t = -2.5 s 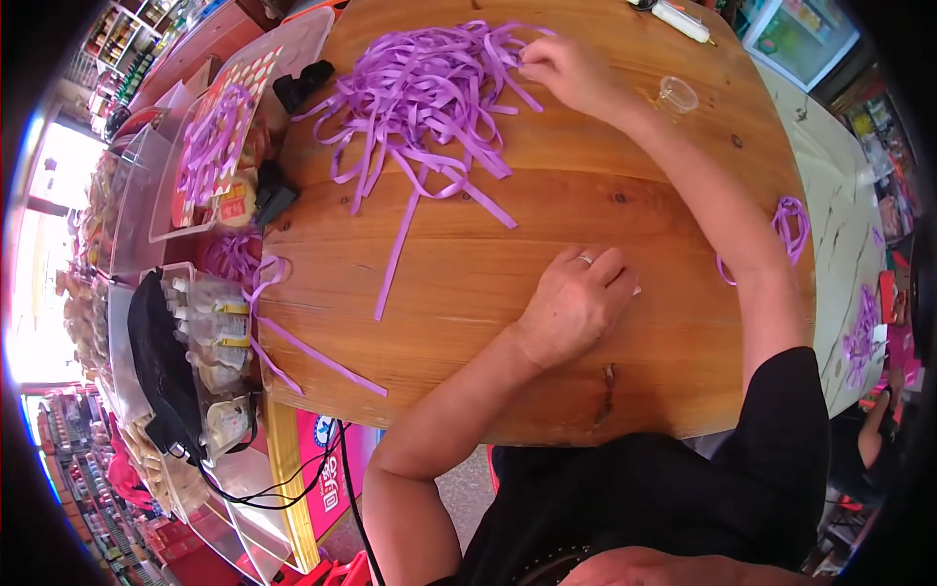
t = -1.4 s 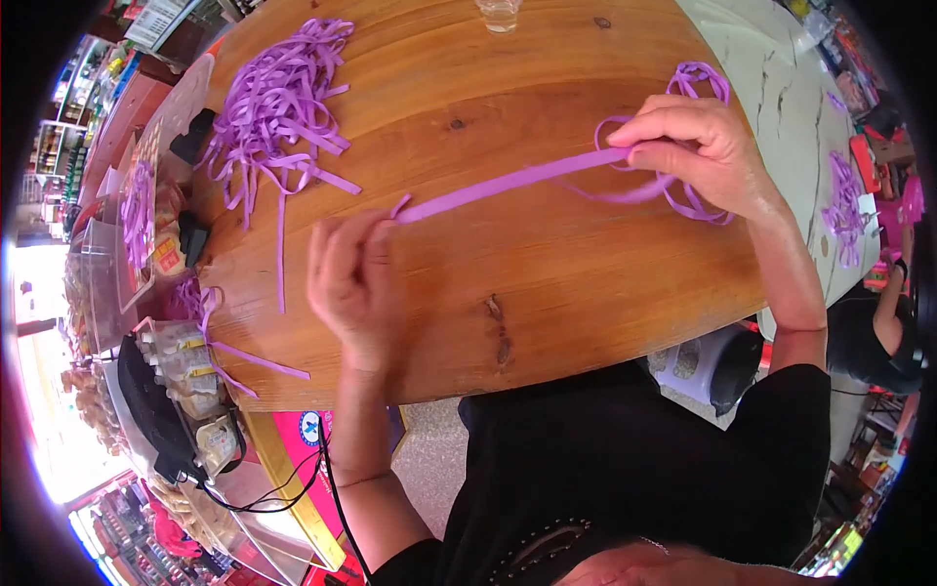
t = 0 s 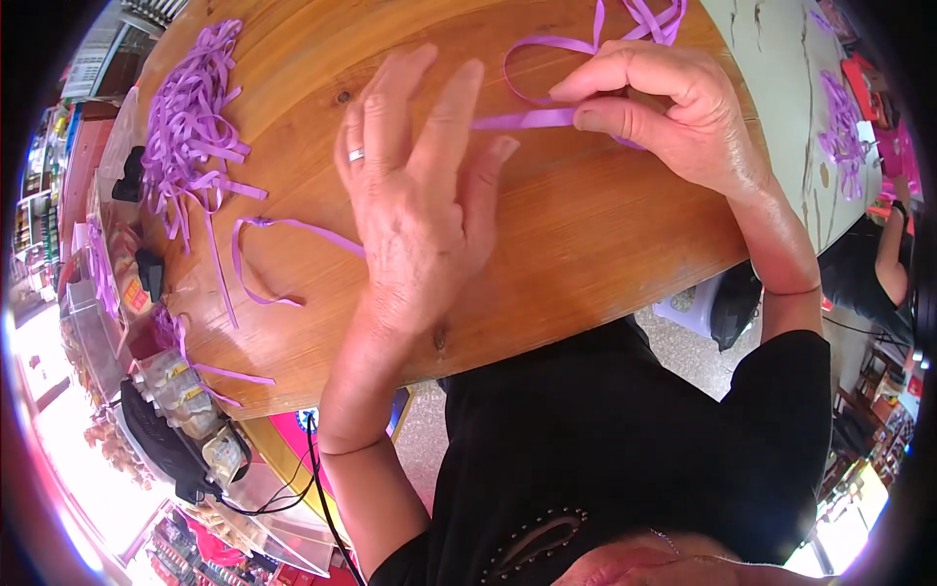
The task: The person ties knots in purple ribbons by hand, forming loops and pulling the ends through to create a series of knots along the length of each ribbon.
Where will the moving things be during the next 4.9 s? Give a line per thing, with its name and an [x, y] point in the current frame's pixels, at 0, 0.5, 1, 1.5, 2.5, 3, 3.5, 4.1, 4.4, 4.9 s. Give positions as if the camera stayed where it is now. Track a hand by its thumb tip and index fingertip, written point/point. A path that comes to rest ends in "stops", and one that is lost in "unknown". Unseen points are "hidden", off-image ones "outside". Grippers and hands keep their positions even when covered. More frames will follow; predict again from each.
purple ribbon: [512, 120] [557, 121] [532, 138] [565, 133] [542, 117] [544, 137] [529, 153] [518, 138] [541, 131] [541, 132]
left hand: [463, 104]/[457, 73] [530, 138]/[532, 134] [524, 149]/[521, 134] [539, 141]/[539, 122] [555, 138]/[542, 127] [538, 142]/[542, 125] [535, 146]/[534, 140] [524, 145]/[519, 138] [531, 147]/[532, 124] [511, 139]/[533, 124]
right hand: [585, 111]/[569, 88] [633, 93]/[609, 59] [592, 138]/[567, 106] [607, 146]/[574, 140] [571, 140]/[543, 112] [566, 140]/[556, 125] [568, 137]/[547, 118] [556, 129]/[551, 109] [601, 169]/[589, 163] [559, 129]/[548, 127]

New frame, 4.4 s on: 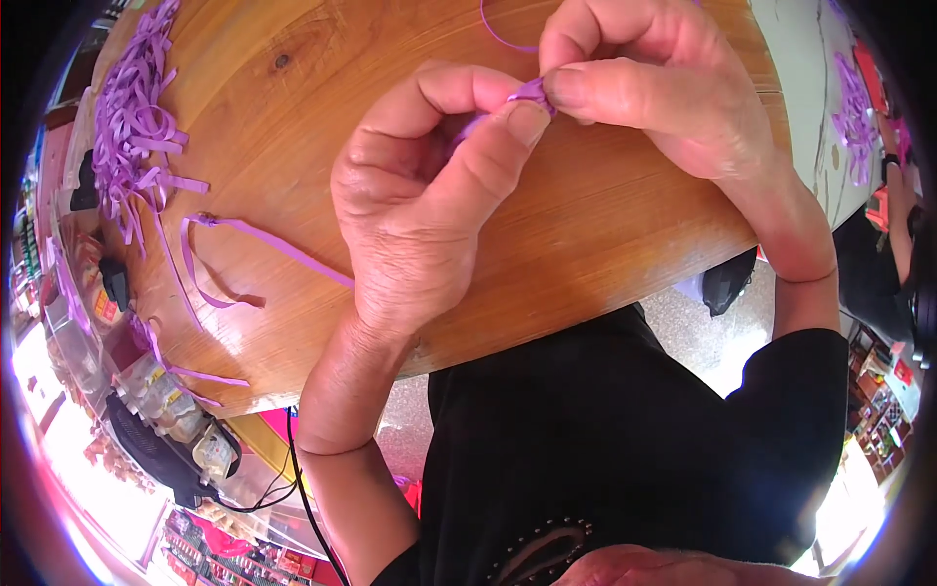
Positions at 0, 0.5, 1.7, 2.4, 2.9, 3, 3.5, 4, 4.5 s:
purple ribbon: [530, 94] [529, 94] [528, 85] [542, 84] [542, 97] [544, 92] [478, 216] [523, 95] [501, 90]
left hand: [515, 114]/[516, 82] [486, 105]/[518, 83] [488, 116]/[511, 90] [490, 111]/[507, 92] [515, 119]/[519, 88] [510, 114]/[511, 87] [510, 111]/[514, 91] [484, 109]/[485, 89] [461, 103]/[457, 94]
right hand: [622, 157]/[605, 147] [553, 89]/[537, 86] [596, 97]/[584, 73] [595, 105]/[579, 75] [601, 102]/[595, 75] [595, 99]/[585, 75] [590, 88]/[578, 42] [600, 98]/[593, 60] [585, 100]/[555, 17]

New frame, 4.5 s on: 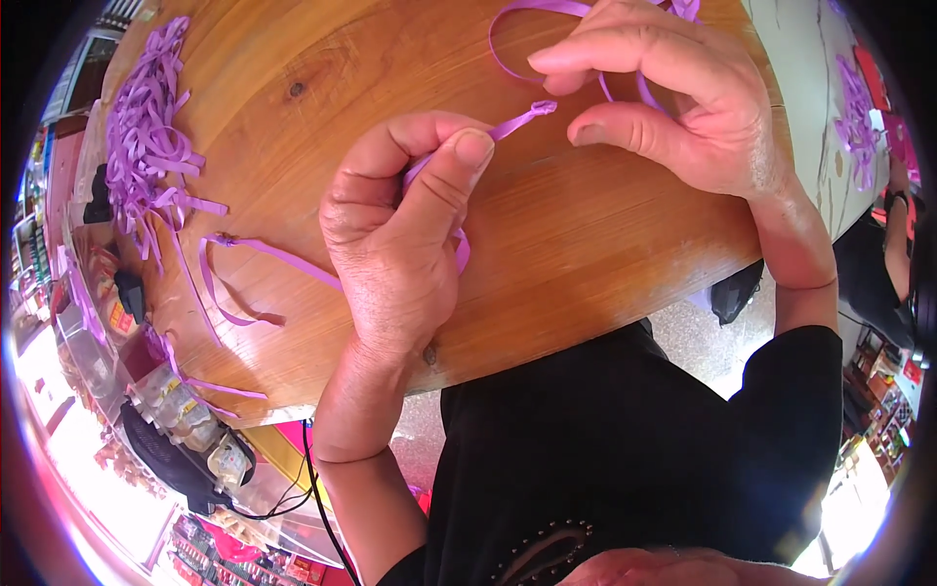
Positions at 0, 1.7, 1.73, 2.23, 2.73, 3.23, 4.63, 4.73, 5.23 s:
purple ribbon: [512, 125] [511, 110] [511, 111] [218, 501] [325, 294] [433, 188] [325, 293] [337, 287] [505, 210]
right hand: [592, 136]/[563, 55] [574, 103]/[551, 53] [571, 104]/[538, 46] [516, 366]/[434, 335] [659, 144]/[663, 142] [639, 148]/[588, 121] [528, 194]/[454, 141] [534, 186]/[459, 120] [545, 191]/[485, 151]

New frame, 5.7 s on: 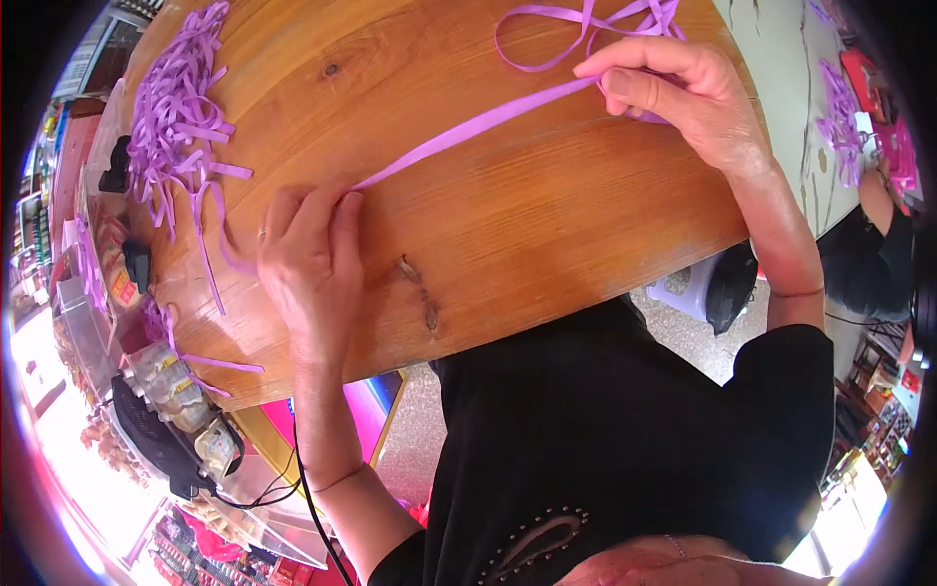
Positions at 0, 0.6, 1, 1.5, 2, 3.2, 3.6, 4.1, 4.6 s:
purple ribbon: [468, 129] [545, 139] [491, 71] [411, 62] [397, 76] [404, 75] [419, 71] [423, 72] [409, 73]
left hand: [349, 196]/[343, 179] [510, 108]/[520, 101] [352, 70]/[354, 43] [558, 87]/[554, 38] [543, 90]/[556, 84] [548, 90]/[543, 55] [558, 86]/[553, 60] [543, 82]/[552, 69] [523, 92]/[528, 89]
right hand: [611, 84]/[589, 77] [579, 127]/[561, 86] [607, 67]/[610, 49] [593, 80]/[572, 61] [599, 112]/[564, 47] [600, 78]/[553, 56] [594, 88]/[586, 53] [591, 91]/[569, 63] [577, 77]/[552, 38]

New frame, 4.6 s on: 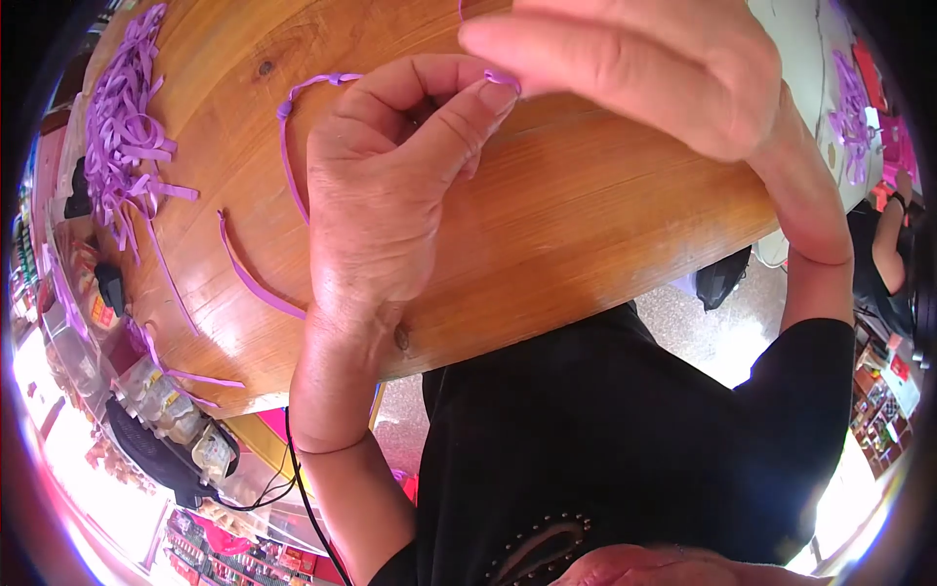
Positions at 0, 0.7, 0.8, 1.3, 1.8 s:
purple ribbon: [334, 79] [328, 67] [334, 71] [344, 63] [348, 68]
left hand: [492, 86]/[500, 79] [469, 73]/[473, 49] [472, 68]/[493, 46] [446, 80]/[471, 49] [451, 83]/[477, 69]
right hand: [565, 71]/[529, 18] [566, 104]/[557, 100] [590, 119]/[578, 107] [543, 57]/[533, 15] [573, 58]/[561, 20]

